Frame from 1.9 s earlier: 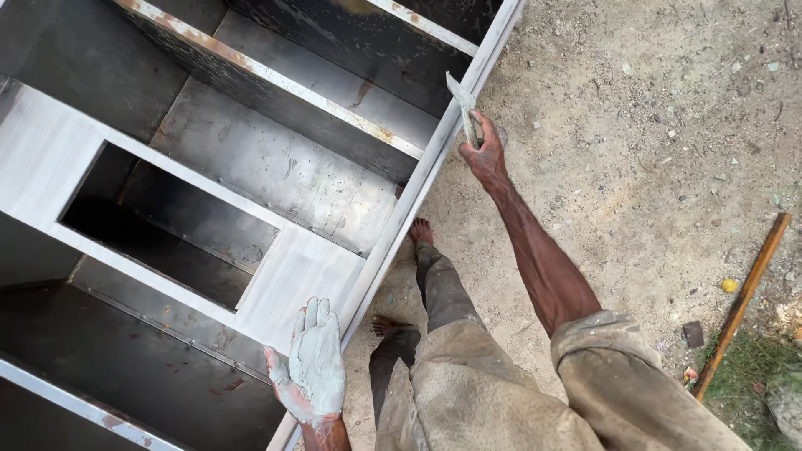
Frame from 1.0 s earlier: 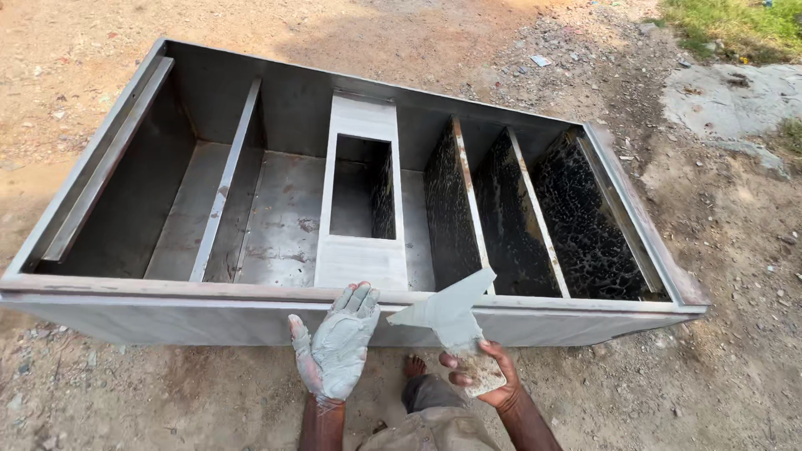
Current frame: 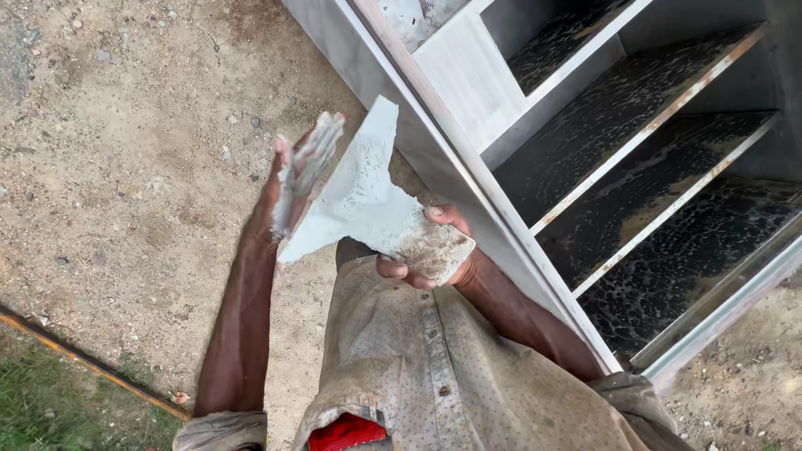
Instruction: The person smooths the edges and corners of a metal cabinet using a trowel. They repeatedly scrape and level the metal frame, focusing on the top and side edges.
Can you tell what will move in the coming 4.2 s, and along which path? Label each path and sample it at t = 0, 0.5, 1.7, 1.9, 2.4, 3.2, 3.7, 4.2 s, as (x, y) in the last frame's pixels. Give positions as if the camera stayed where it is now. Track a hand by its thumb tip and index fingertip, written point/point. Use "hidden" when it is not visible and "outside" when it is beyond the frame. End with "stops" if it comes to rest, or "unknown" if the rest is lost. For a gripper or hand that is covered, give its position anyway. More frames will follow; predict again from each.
wide flat putty trowel: (370, 207) (318, 226) (478, 60) (469, 100) (474, 102) (467, 104) (454, 93) (459, 85)
left hand: (272, 147)/(318, 117) (243, 225)/(291, 171) (303, 224)/(328, 208) (310, 246)/(333, 228) (326, 271)/(346, 255) (329, 270)/(349, 247) (323, 278)/(340, 255) (321, 284)/(338, 274)
right hand: (436, 217)/(374, 212) (369, 274)/(330, 231) (502, 120)/(482, 80) (524, 95)/(474, 100) (517, 88)/(483, 103) (508, 93)/(478, 105) (501, 83)/(469, 94) (505, 74)/(472, 85)

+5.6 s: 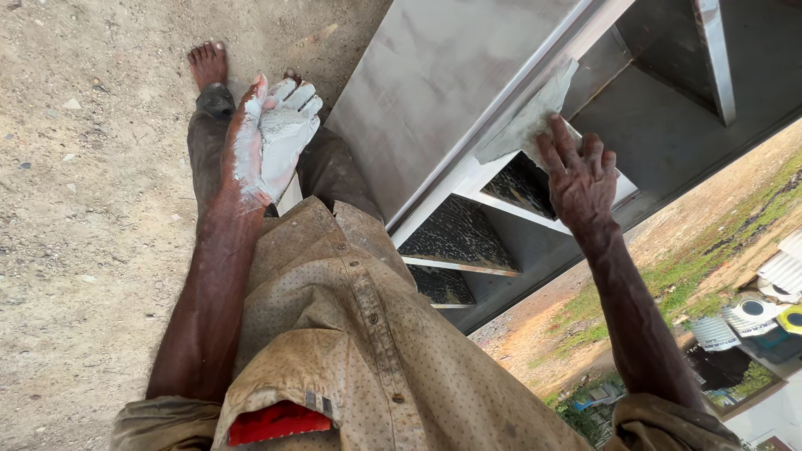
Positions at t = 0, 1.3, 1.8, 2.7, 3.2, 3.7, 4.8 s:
wide flat putty trowel: (531, 121) (526, 123) (530, 119) (564, 86) (567, 84) (583, 77) (608, 77)
left hand: (251, 84)/(283, 85) (233, 99)/(266, 94) (211, 98)/(251, 98) (211, 102)/(251, 99) (257, 96)/(284, 94) (258, 99)/(280, 101) (273, 79)/(307, 78)
right hand: (560, 167)/(543, 137) (554, 164)/(538, 137) (559, 163)/(543, 138) (581, 129)/(576, 102) (590, 136)/(580, 104) (609, 126)/(594, 95) (624, 132)/(619, 92)

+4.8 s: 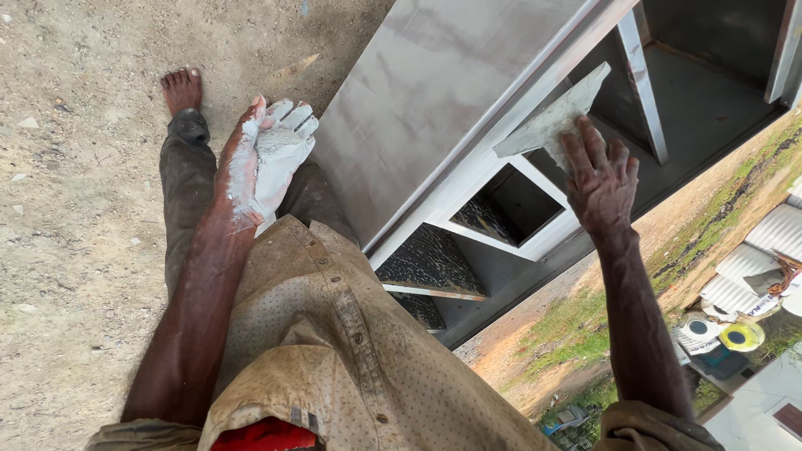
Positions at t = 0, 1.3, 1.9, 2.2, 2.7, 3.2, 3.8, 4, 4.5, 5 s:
wide flat putty trowel: (555, 121) (536, 140) (526, 129) (526, 135) (525, 214) (399, 163) (532, 168) (547, 224) (436, 83) (540, 9)
left hand: (252, 106)/(284, 107) (263, 104)/(325, 86) (243, 130)/(294, 111) (249, 132)/(300, 117) (339, 91)/(402, 120) outside outside outside outside outside
right hand: (570, 169)/(564, 135) (554, 198)/(540, 157) (552, 182)/(532, 144) (554, 183)/(535, 153) (539, 271)/(515, 228) (375, 232)/(405, 177) (504, 186)/(515, 167) (526, 214)/(533, 224) (441, 25)/(427, 93) outside/(534, 6)

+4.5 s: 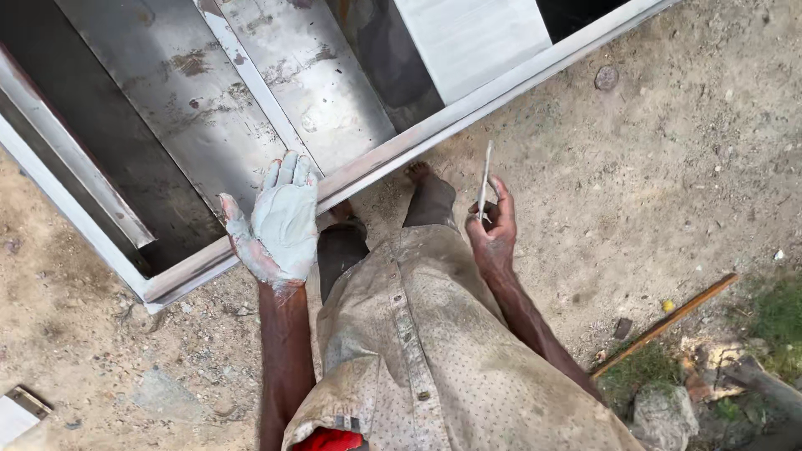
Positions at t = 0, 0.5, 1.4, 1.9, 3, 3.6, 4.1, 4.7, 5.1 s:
wide flat putty trowel: (485, 183) (377, 185) (549, 61) (671, 42) (505, 165) (508, 96) (498, 26) (387, 78) (383, 75)
left hand: (223, 202)/(282, 163) (178, 167)/(249, 151) (265, 106)/(313, 98) (422, 49)/(452, 45) (424, 192)/(405, 152) (410, 294)/(405, 255) (454, 296)/(448, 269) (533, 282)/(512, 261) (528, 273)/(506, 251)
right hand: (474, 220)/(494, 179) (363, 229)/(389, 194) (516, 98)/(552, 67) (662, 77)/(664, 48) (569, 173)/(502, 147) (565, 75)/(508, 87) (559, 59)/(495, 34) (390, 16)/(391, 73) (381, 20)/(387, 69)

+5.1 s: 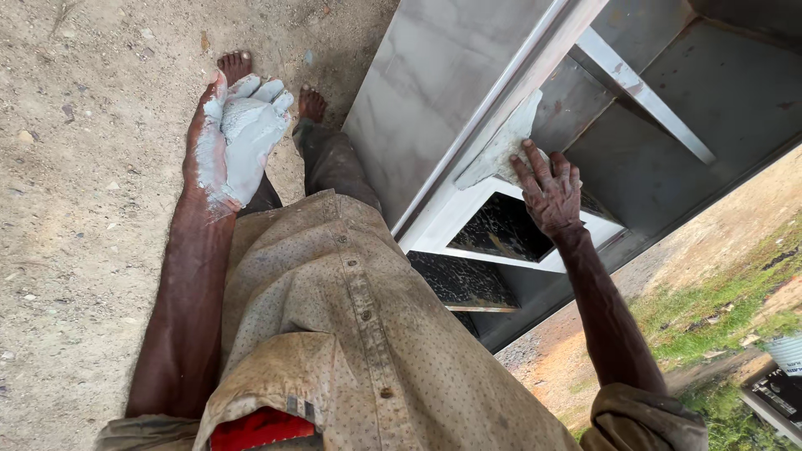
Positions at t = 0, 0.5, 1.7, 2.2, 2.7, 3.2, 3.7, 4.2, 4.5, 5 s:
wide flat putty trowel: (505, 148) (509, 140) (526, 130) (579, 117) (558, 106) (556, 92) (578, 85) (569, 86) (607, 139) (556, 108)
left hand: (207, 82)/(253, 82) (223, 79)/(263, 82) (186, 69)/(233, 72) (225, 81)/(269, 81) (186, 94)/(244, 89) (198, 90)/(264, 87) (188, 82)/(260, 77) (166, 83)/(235, 81) (188, 82)/(262, 77) (178, 87)/(245, 81)
right hand: (529, 180)/(516, 158) (535, 175)/(518, 151) (558, 165)/(536, 139) (601, 169)/(593, 133) (587, 142)/(572, 116) (590, 142)/(571, 109) (612, 133)/(593, 97) (607, 130)/(586, 97) (638, 158)/(622, 129) (588, 152)/(565, 123)

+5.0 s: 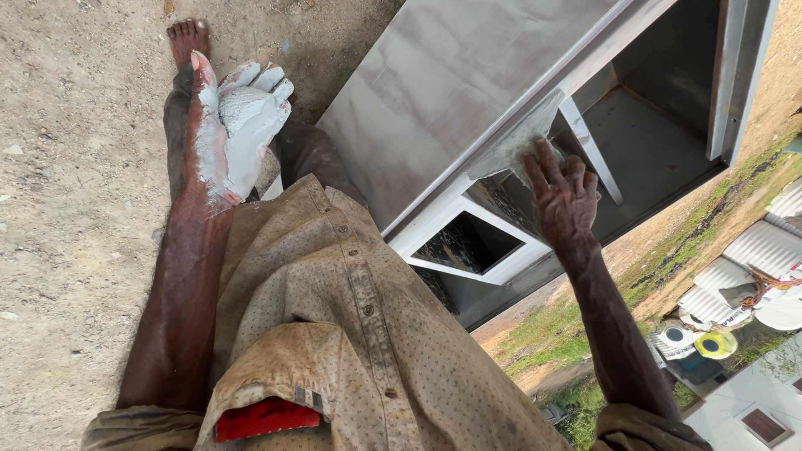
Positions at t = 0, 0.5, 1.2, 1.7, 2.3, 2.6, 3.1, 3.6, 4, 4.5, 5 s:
wide flat putty trowel: (520, 143) (520, 145) (486, 178) (496, 167) (535, 135) (531, 136) (564, 175) (467, 168) (444, 111) (543, 133) (450, 182)
left hand: (190, 63)/(251, 66) (200, 69)/(262, 72) (341, 43)/(433, 69) (346, 6)/(434, 5) (237, 66)/(303, 46) (238, 63)/(301, 44) (288, 60)/(343, 47) outside/(423, 56) outside outside outside/(691, 42)
right hand: (540, 183)/(526, 157) (551, 194)/(531, 165) (449, 227)/(455, 183) (491, 222)/(504, 177) (556, 181)/(543, 149) (553, 184)/(540, 149) (573, 214)/(570, 176) (420, 214)/(455, 161) (405, 176)/(454, 129) (520, 166)/(529, 123) (457, 132)/(438, 178)

